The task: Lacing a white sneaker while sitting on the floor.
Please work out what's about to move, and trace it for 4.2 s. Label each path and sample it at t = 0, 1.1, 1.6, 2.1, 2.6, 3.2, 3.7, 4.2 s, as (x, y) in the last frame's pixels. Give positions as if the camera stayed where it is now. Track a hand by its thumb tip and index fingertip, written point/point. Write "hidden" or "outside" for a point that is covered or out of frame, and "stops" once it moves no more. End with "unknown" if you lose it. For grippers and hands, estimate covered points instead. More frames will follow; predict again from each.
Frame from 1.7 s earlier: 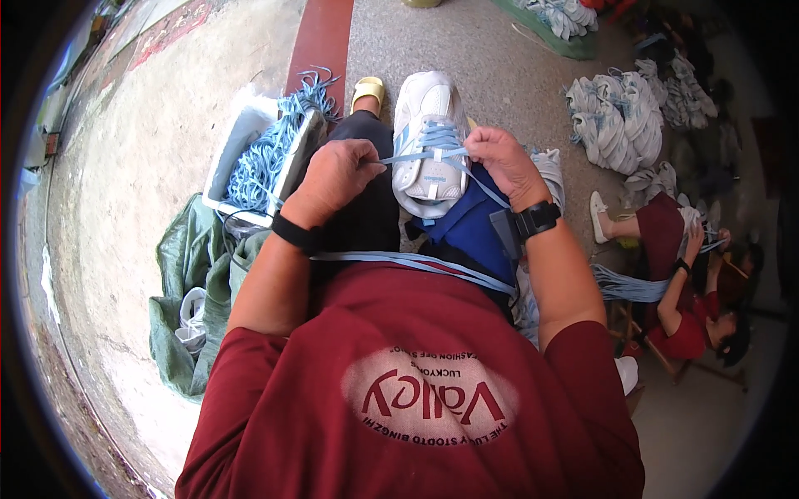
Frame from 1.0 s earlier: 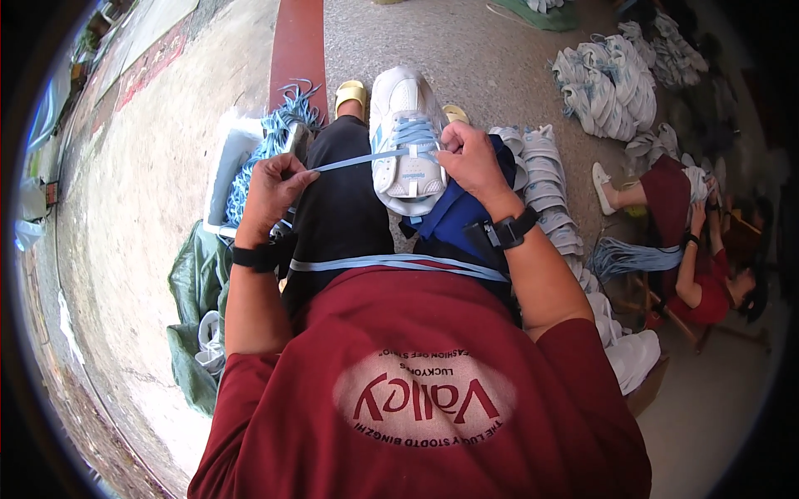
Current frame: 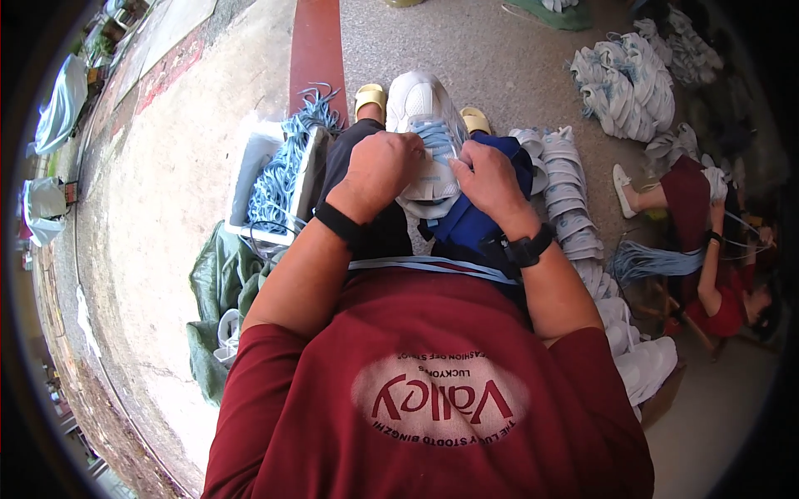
left hand: (416, 150)/(414, 152) (399, 148)/(402, 146) (406, 151)/(415, 142) (414, 148)/(414, 148) (414, 183)/(424, 160) (388, 153)/(386, 152) (362, 165)/(362, 158) (241, 236)/(241, 234)
right hand: (454, 161)/(467, 163) (464, 166)/(465, 159) (449, 157)/(463, 156) (450, 150)/(456, 147) (467, 179)/(452, 170) (471, 164)/(472, 154) (486, 164)/(489, 164) (597, 215)/(597, 216)

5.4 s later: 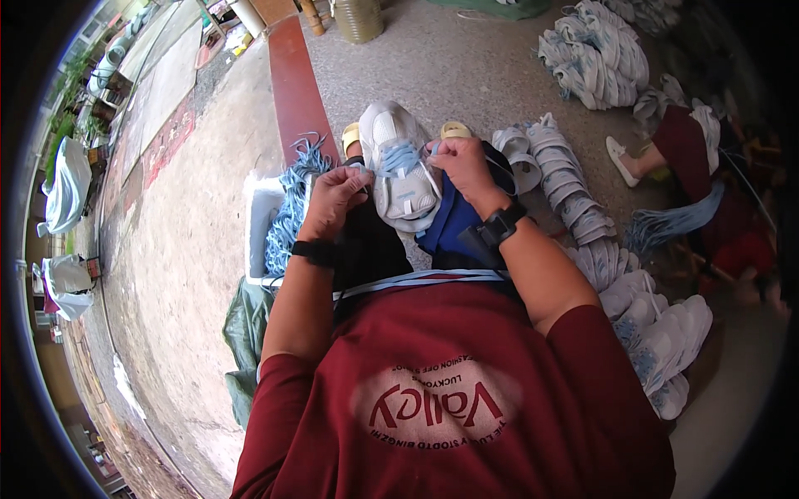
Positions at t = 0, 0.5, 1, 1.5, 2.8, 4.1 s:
left hand: (372, 181)/(371, 188) (367, 178)/(364, 186) (371, 182)/(367, 194) (372, 177)/(369, 177) (380, 185)/(377, 181) (375, 180)/(368, 171)
right hand: (429, 158)/(438, 162) (425, 168)/(435, 168) (428, 173)/(426, 171) (404, 200)/(404, 201) (401, 213)/(403, 217) (435, 158)/(438, 158)

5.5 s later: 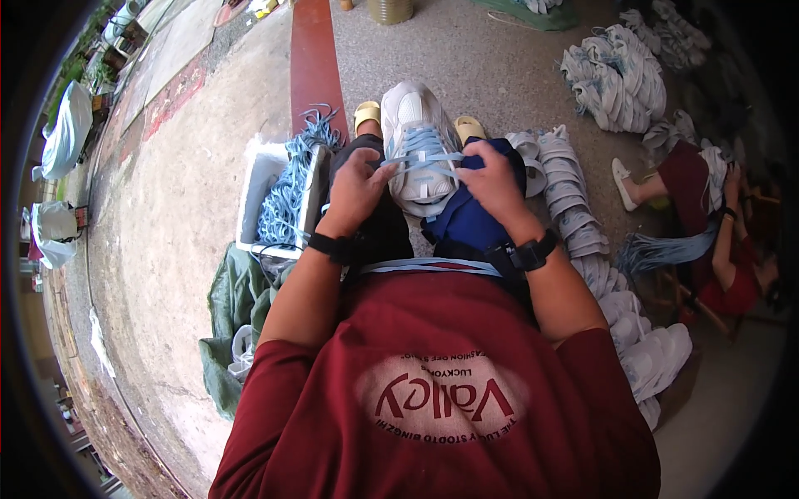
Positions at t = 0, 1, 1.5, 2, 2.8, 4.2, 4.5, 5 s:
left hand: (385, 166)/(374, 163) (243, 249)/(244, 248) (197, 260)/(195, 263) (272, 269)/(272, 276) (366, 157)/(365, 159) (404, 164)/(398, 169) (401, 172)/(396, 167) (392, 171)/(393, 165)
right hand: (460, 170)/(467, 167) (605, 195)/(606, 196) (617, 213)/(618, 210) (551, 207)/(557, 215) (457, 156)/(468, 159) (422, 172)/(416, 167) (417, 172)/(416, 168) (401, 171)/(406, 170)

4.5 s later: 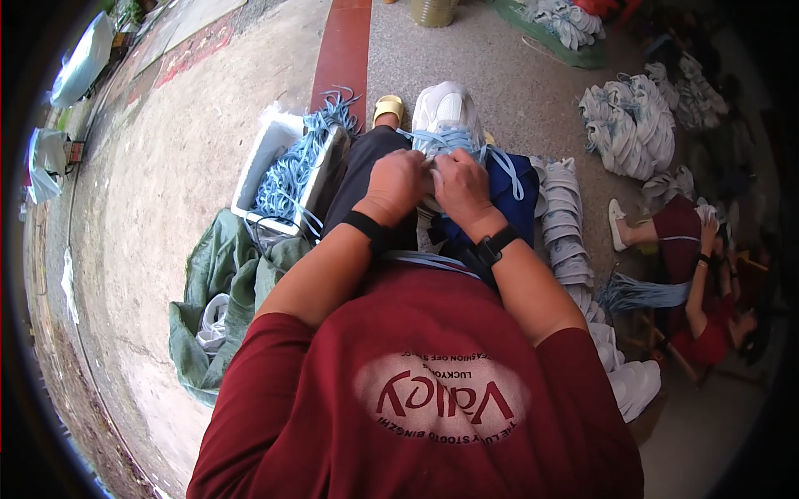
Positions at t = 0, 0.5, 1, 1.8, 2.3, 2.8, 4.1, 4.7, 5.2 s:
left hand: (424, 167)/(419, 162) (413, 165)/(414, 159) (414, 166)/(411, 163) (468, 175)/(462, 176) (455, 178)/(450, 175) (420, 153)/(418, 161) (311, 204)/(310, 198) (289, 203)/(287, 205) (448, 190)/(444, 200)
right hand: (440, 170)/(440, 166) (424, 167)/(428, 167) (507, 183)/(509, 185) (479, 172)/(473, 161) (475, 172)/(473, 168) (451, 194)/(444, 184) (559, 226)/(561, 219) (582, 216)/(584, 219) (478, 183)/(484, 187)

